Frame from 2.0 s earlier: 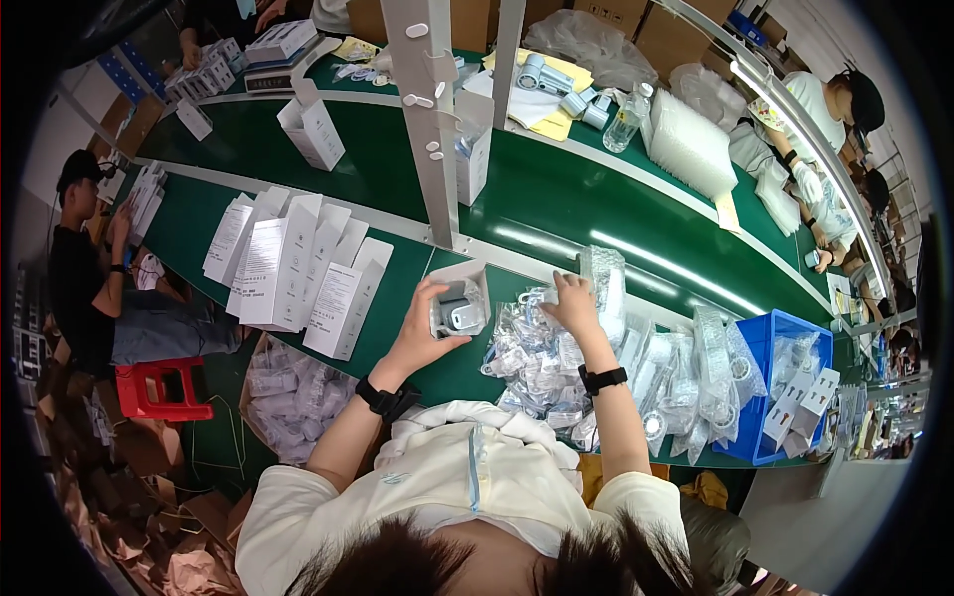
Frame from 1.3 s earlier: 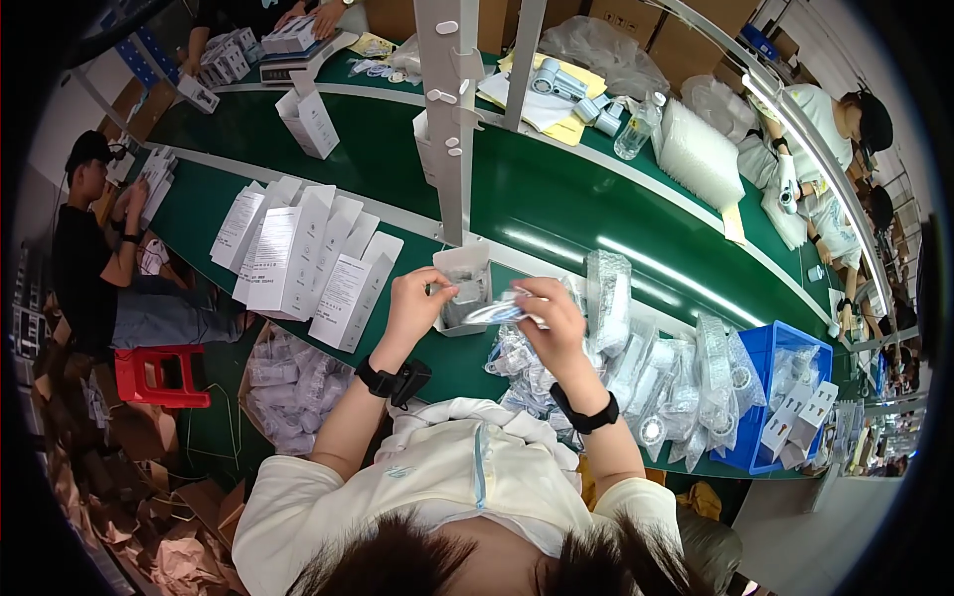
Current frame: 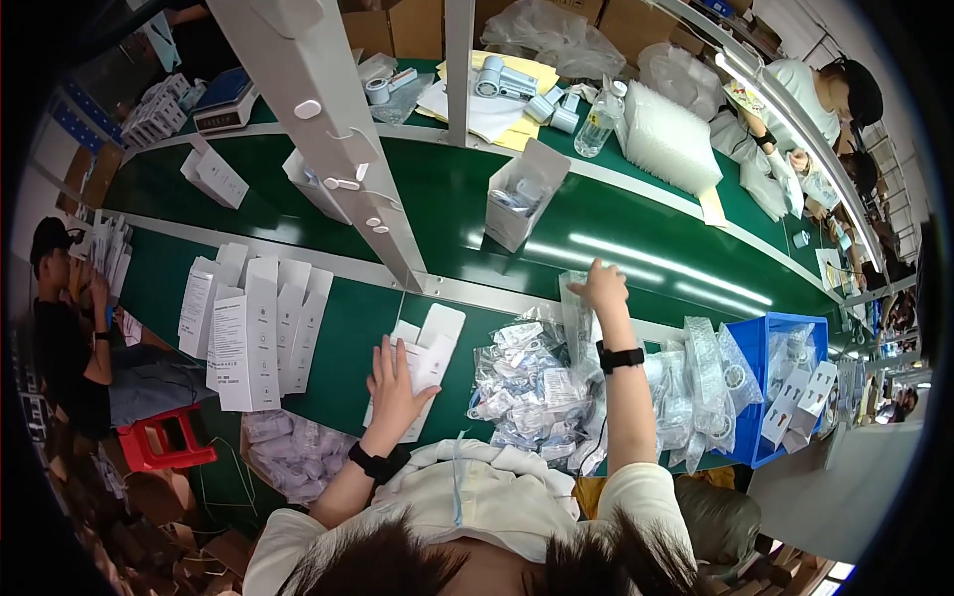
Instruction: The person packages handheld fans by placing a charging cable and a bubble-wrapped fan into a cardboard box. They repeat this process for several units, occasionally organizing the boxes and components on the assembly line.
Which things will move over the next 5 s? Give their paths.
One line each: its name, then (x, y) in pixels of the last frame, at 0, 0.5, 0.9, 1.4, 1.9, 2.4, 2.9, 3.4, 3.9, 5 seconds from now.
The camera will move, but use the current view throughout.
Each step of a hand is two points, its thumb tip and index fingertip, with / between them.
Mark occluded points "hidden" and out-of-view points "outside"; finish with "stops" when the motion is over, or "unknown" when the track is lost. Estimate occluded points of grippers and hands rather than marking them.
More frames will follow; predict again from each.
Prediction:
white cardboard box: (425, 365) (447, 368) (472, 351) (450, 353) (429, 337) (424, 345) (416, 338) (543, 229) (455, 199) (455, 199)
white cardboard box: (246, 343) (246, 343) (246, 343) (246, 343) (246, 343) (246, 343) (230, 340) (406, 371) (435, 368) (453, 347)
bubble-wrapped handheld fan: (580, 316) (623, 308) (541, 316) (468, 369) (428, 361) (417, 363) (411, 356) (548, 236) (560, 200) (560, 200)
bubble-wrapped handheld fan: hidden (762, 345) (762, 345) (762, 345) (762, 345) (762, 345) (762, 345) (762, 345) (762, 345) (666, 252)
bagged charging cable: hidden hidden hidden hidden (517, 350) (385, 416) (408, 356) (553, 230) (566, 195) (566, 195)
left hand: (407, 385)/(381, 336) (438, 352)/(434, 318) (464, 354)/(450, 312) (472, 369)/(435, 333) (438, 361)/(421, 334) (419, 329)/(410, 327) (258, 353)/(226, 308) (409, 417)/(386, 355) (441, 367)/(429, 315) (452, 373)/(441, 308)
right hand: (566, 290)/(596, 254) (631, 284)/(637, 260) (580, 288)/(593, 271) (503, 328)/(533, 300) (533, 333)/(536, 315) (447, 373)/(450, 362) (438, 381)/(433, 345) (526, 249)/(575, 206) (566, 377)/(577, 346) (638, 260)/(659, 226)

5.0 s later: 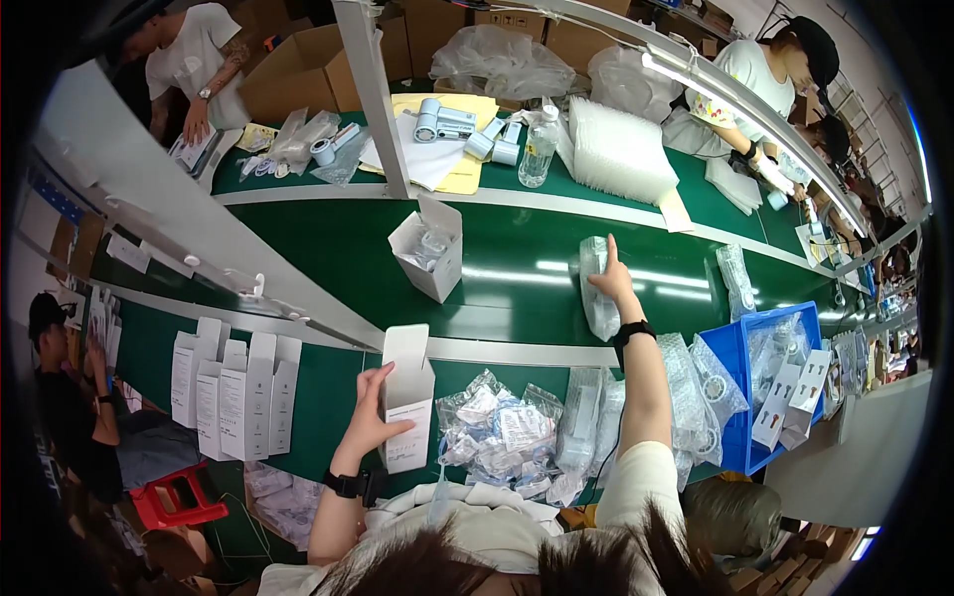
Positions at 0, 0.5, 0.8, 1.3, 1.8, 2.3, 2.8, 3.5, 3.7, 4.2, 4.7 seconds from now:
white cardboard box: (407, 402) (437, 385) (432, 394) (419, 383) (416, 375) (395, 400) (399, 401) (392, 393) (393, 388) (370, 398) (509, 252)
white cardboard box: hidden (218, 400) (218, 400) (218, 400) (218, 400) (218, 400) (218, 400) (218, 400) (218, 400) (235, 395) (378, 417)
bubble-wrapped handheld fan: (598, 286) (381, 456) (384, 489) (397, 447) (358, 463) (355, 443) (372, 428) (370, 416) (369, 413) (368, 406) (509, 247)
bagged charging cable: hidden hidden hidden hidden hidden (526, 410) (426, 429) (387, 392) (387, 391) (371, 397) (517, 238)
left hand: (412, 426)/(392, 366) (452, 407)/(412, 376) (442, 412)/(399, 383) (450, 408)/(404, 399) (448, 407)/(402, 398) (403, 426)/(381, 396) (390, 398)/(380, 390) (386, 386)/(378, 378) (386, 390)/(380, 381) (261, 406)/(229, 369) (382, 457)/(352, 406)
right hand: (596, 282)/(615, 243) (494, 340)/(538, 324) (488, 366)/(533, 342) (476, 338)/(531, 335) (422, 403)/(422, 387) (531, 420)/(532, 399) (466, 432)/(448, 424) (403, 426)/(394, 407) (390, 437)/(386, 412) (415, 425)/(399, 390) (492, 271)/(536, 238)

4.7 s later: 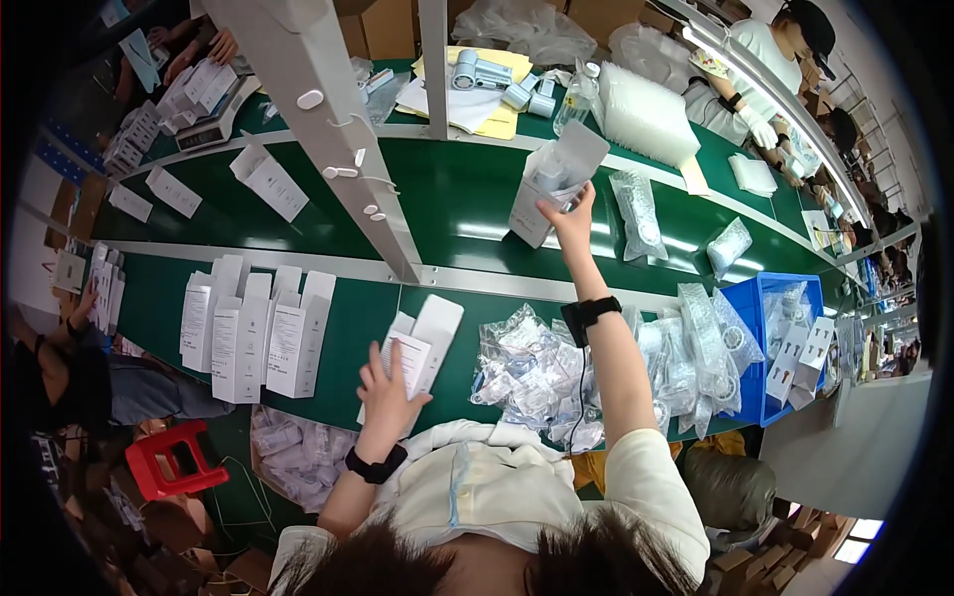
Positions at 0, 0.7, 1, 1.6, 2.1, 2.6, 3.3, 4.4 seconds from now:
white cardboard box: (555, 186) (267, 185) stops
white cardboard box: (410, 355) (445, 340) (472, 278) (475, 286) (429, 306) (440, 335) (429, 338) (424, 335)
bubble-wrapped handheld fan: (555, 182) (524, 176) (524, 176) (524, 176) (524, 176) (524, 176) hidden hidden
bubble-wrapped handheld fan: (638, 215) (603, 212) (580, 216) (523, 285) (440, 328) (445, 373) hidden (412, 344)
bagged charging cable: hidden hidden hidden hidden (586, 428) (578, 427) (456, 338) (445, 306)
left hand: (414, 397)/(387, 341) (447, 363)/(433, 309) (481, 332)/(454, 280) (498, 314)/(456, 289) (444, 332)/(397, 309) (449, 355)/(421, 326) (431, 333)/(427, 327) (390, 321)/(379, 305)
right hand: (533, 206)/(573, 180) (596, 202)/(606, 189) (575, 204)/(586, 192) (517, 249)/(570, 233) (595, 387)/(614, 378) (589, 419)/(602, 413) (478, 329)/(468, 328) (451, 373)/(431, 343)

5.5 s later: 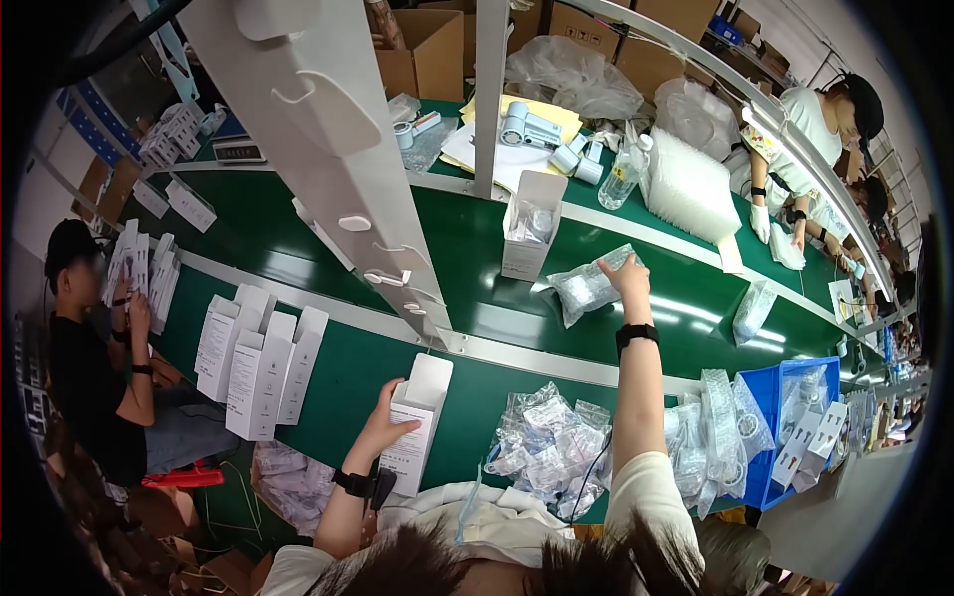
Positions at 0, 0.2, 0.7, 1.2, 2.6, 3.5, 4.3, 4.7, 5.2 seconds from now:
white cardboard box: (414, 425) (446, 419) (509, 353) (495, 357) (405, 200) stops
white cardboard box: (258, 380) (258, 380) (258, 380) (258, 380) (258, 380) (436, 420) (506, 389) (481, 376) (485, 396)
bubble-wrapped handheld fan: (590, 285) (592, 285) (593, 350) (485, 427) (530, 284) stops
bubble-wrapped handheld fan: (753, 311) (753, 311) (753, 311) (753, 311) (753, 311) (753, 311) (636, 329) (538, 397) (505, 421)
left hand: (423, 426)/(401, 379) (447, 442)/(435, 383) (508, 411)/(484, 377) (490, 424)/(458, 390) (359, 365)/(325, 338) (434, 432)/(410, 378) (500, 418)/(493, 368) (505, 413)/(463, 390) (508, 416)/(463, 400)
right hand: (596, 267)/(632, 251) (593, 266)/(625, 264) (632, 337)/(640, 315) (545, 406)/(557, 380) (496, 435)/(500, 401) (628, 278)/(652, 249) (655, 302)/(666, 284) (516, 364)/(587, 356) (489, 403)/(511, 374)

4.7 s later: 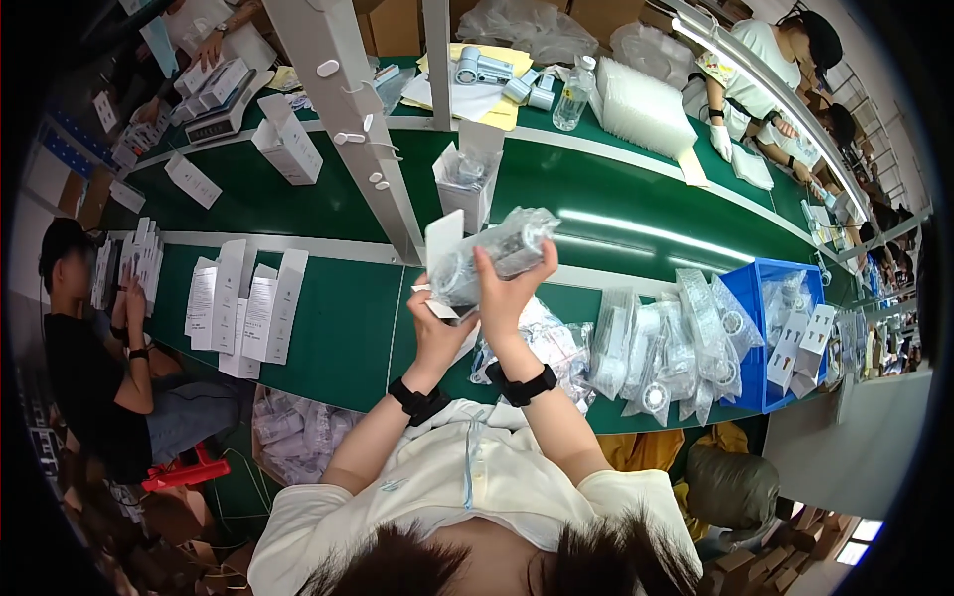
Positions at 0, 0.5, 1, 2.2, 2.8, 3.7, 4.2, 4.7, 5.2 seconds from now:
white cardboard box: (447, 268) (454, 287) (431, 302) (420, 305) (440, 283) (452, 187) stops
white cardboard box: (273, 311) (273, 311) (273, 311) (273, 311) (273, 311) (358, 304) (396, 326) (438, 319) (453, 296)
white cardboard box: (216, 301) (216, 301) (216, 301) (216, 301) (216, 301) (283, 310) (315, 337) stops
white cardboard box: hidden hidden hidden (191, 301) (191, 301) (246, 312) (259, 322) (265, 329) (265, 329)
white cardboard box: hidden hidden hidden hidden hidden (262, 270) (289, 313) stops
white cardboard box: (238, 346) (238, 346) (238, 346) (238, 346) (238, 346) (327, 351) (350, 363) stops
bubble-wrapped handheld fan: (495, 253) (466, 280) (429, 309) hidden (428, 298) hidden hidden hidden hidden
bagged charging cable: hidden hidden (576, 336) (429, 301) (461, 275) hidden hidden hidden hidden
left hand: (479, 313)/(434, 291) (482, 316)/(434, 298) (443, 335)/(405, 298) (423, 298)/(416, 291) (440, 291)/(429, 279) (249, 334)/(239, 331) (265, 343)/(237, 327) (457, 365)/(410, 298) (471, 338)/(440, 287)
right hand: (478, 250)/(544, 233) (459, 295)/(475, 259) (582, 337)/(584, 325) (437, 325)/(425, 316) (460, 321)/(476, 249) (520, 215)/(551, 180) (382, 333)/(413, 286) (526, 405)/(535, 368) (604, 329)/(620, 304)

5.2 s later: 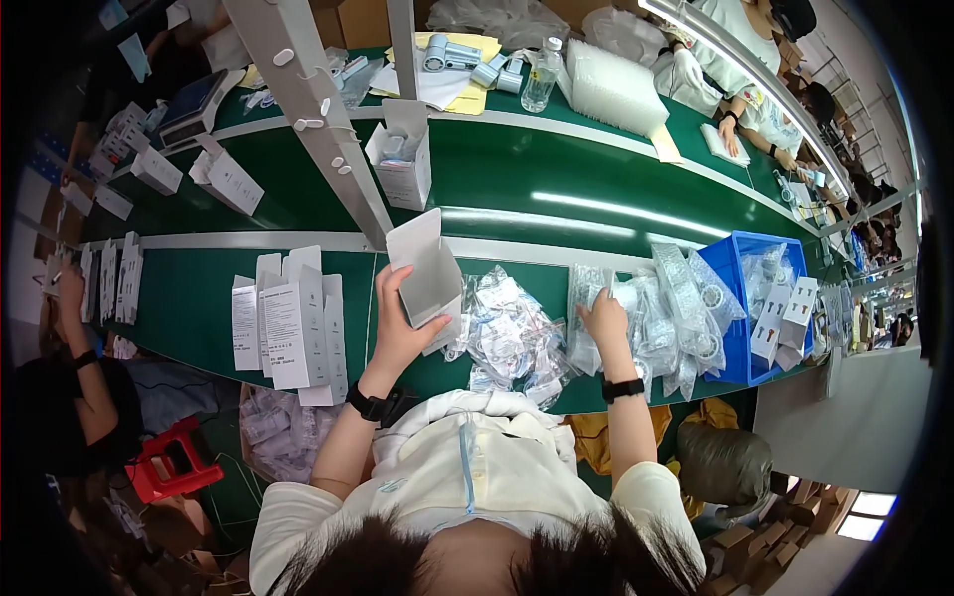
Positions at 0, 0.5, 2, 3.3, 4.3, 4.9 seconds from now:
white cardboard box: (426, 280) (432, 271) (384, 288) (458, 202) (489, 149) (489, 149)
white cardboard box: (294, 328) (294, 328) (294, 328) (286, 342) (444, 273) (426, 254)
bubble-wrapped handheld fan: (589, 317) (580, 313) (385, 295) (465, 191) (487, 140) (487, 140)
bubble-wrapped handheld fan: (615, 317) (615, 317) (615, 317) (615, 317) (605, 314) (446, 284)
bagged charging cable: hidden hidden (466, 260) (469, 183) (490, 134) (490, 134)
left hand: (444, 319)/(409, 269) (441, 313)/(413, 264) (382, 306)/(369, 298) (299, 339)/(257, 308) (438, 316)/(425, 264) (445, 304)/(403, 262)
right hand: (580, 306)/(595, 281) (577, 295)/(592, 261) (510, 278)/(512, 265) (452, 225)/(489, 171) (600, 332)/(630, 307) (493, 265)/(487, 253)

